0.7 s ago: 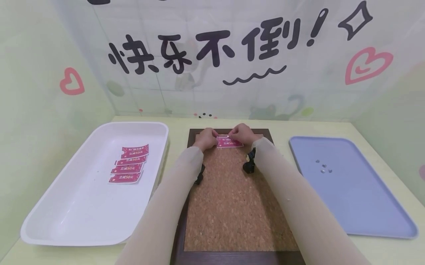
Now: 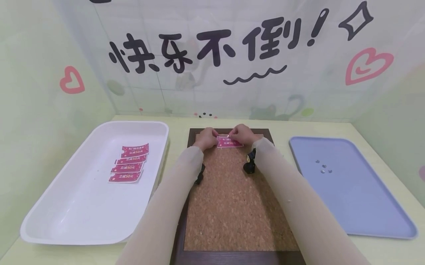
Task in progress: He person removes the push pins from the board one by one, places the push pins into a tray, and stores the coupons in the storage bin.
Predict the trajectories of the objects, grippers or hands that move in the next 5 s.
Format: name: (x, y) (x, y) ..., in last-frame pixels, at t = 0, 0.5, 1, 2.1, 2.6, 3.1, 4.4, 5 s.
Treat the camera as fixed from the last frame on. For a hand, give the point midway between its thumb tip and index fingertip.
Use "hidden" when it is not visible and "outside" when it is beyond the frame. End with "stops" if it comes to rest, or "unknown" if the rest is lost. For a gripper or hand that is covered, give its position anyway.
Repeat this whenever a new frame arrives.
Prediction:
pink coupon: (229, 142) (228, 142) (228, 141) (229, 142) (225, 137) (213, 131) (178, 134) (158, 135)
small silver push pin: (228, 136) (228, 136) (228, 136) (236, 132) (242, 129) (252, 128) (284, 136) (300, 137)
left hand: (219, 139) (219, 139) (218, 139) (220, 133) (217, 126) (204, 120) (164, 123) (144, 125)
right hand: (231, 137) (230, 138) (230, 139) (238, 131) (244, 128) (254, 129) (288, 136) (305, 138)

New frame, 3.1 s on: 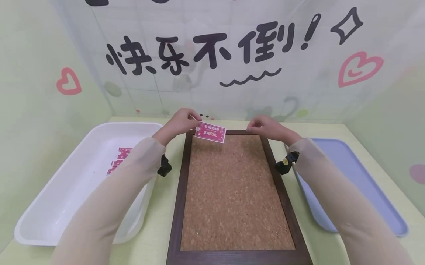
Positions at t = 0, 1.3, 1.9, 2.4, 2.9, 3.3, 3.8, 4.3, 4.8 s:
pink coupon: (210, 132) (174, 135) (155, 136) (138, 136) (126, 137) (124, 140) (130, 141) (132, 143) (132, 146)
small silver push pin: (248, 130) (279, 137) (295, 138) (307, 140) (312, 143) (316, 146) (318, 153) (317, 157) (316, 158)
left hand: (200, 121) (161, 124) (141, 127) (123, 127) (110, 129) (109, 133) (116, 134) (118, 138) (119, 140)
right hand: (250, 130) (283, 137) (299, 139) (311, 141) (316, 144) (320, 147) (322, 153) (321, 156) (320, 159)

